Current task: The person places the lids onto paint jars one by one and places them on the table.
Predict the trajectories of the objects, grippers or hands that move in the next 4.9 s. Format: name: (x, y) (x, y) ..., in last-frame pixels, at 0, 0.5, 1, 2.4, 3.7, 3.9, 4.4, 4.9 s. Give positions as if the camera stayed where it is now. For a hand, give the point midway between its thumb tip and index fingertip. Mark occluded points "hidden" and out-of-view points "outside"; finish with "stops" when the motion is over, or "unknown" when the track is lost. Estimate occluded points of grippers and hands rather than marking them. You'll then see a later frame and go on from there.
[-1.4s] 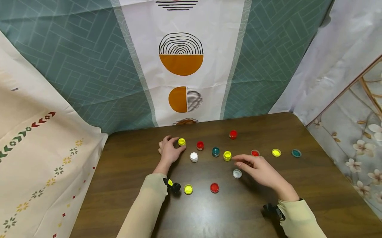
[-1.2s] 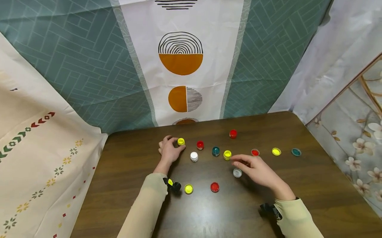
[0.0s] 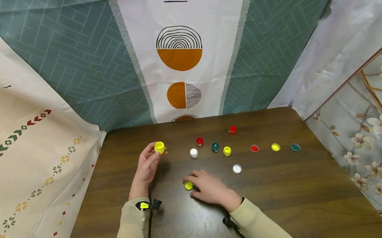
small yellow paint jar: (159, 148) (162, 149) (173, 150) (187, 155) (191, 161) stops
yellow jar lid: (189, 186) (187, 186) (199, 158) (195, 151) (195, 158) stops
left hand: (158, 149) (160, 148) (171, 151) (184, 155) (188, 159) (189, 159) stops
right hand: (184, 187) (181, 188) (193, 155) (194, 154) (193, 160) stops

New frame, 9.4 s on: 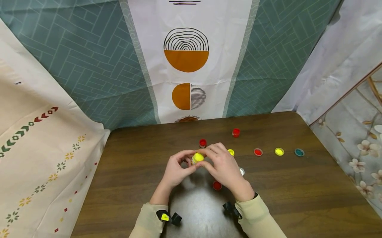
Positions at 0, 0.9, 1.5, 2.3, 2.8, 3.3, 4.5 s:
small yellow paint jar: (196, 160) (159, 167) (154, 166) stops
yellow jar lid: (199, 157) (159, 164) (154, 164) stops
left hand: (196, 160) (160, 166) (154, 165) (154, 167) (173, 157) (195, 156) (191, 149)
right hand: (196, 159) (218, 164) (222, 165) (224, 164) (232, 162) (234, 161) (236, 162)

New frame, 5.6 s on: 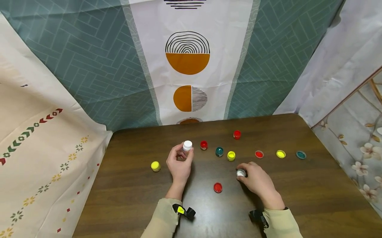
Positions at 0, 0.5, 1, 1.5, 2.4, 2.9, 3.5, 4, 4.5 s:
small white paint jar: (187, 147) (192, 146) (207, 154) (211, 157) (212, 159) (212, 161) stops
white jar lid: (241, 173) (231, 161) (225, 148) (218, 153) (217, 158) (217, 159) stops
left hand: (187, 147) (192, 148) (206, 155) (211, 159) (212, 162) stops
right hand: (236, 174) (228, 162) (220, 148) (215, 154) (215, 159) (215, 160) (218, 157) (216, 160) (217, 162)

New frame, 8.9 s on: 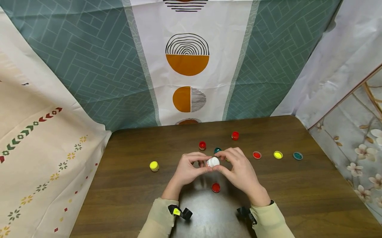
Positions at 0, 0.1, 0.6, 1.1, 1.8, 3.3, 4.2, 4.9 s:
small white paint jar: (210, 163) (209, 162) (208, 162) (208, 161) (181, 159) (163, 167) stops
white jar lid: (215, 161) (215, 162) (213, 161) (213, 159) (181, 155) (162, 164) stops
left hand: (210, 164) (209, 164) (208, 164) (209, 163) (181, 156) (167, 162) (200, 147) (201, 147)
right hand: (212, 163) (211, 161) (209, 162) (210, 161) (212, 160) (218, 161) (237, 156) (236, 158)

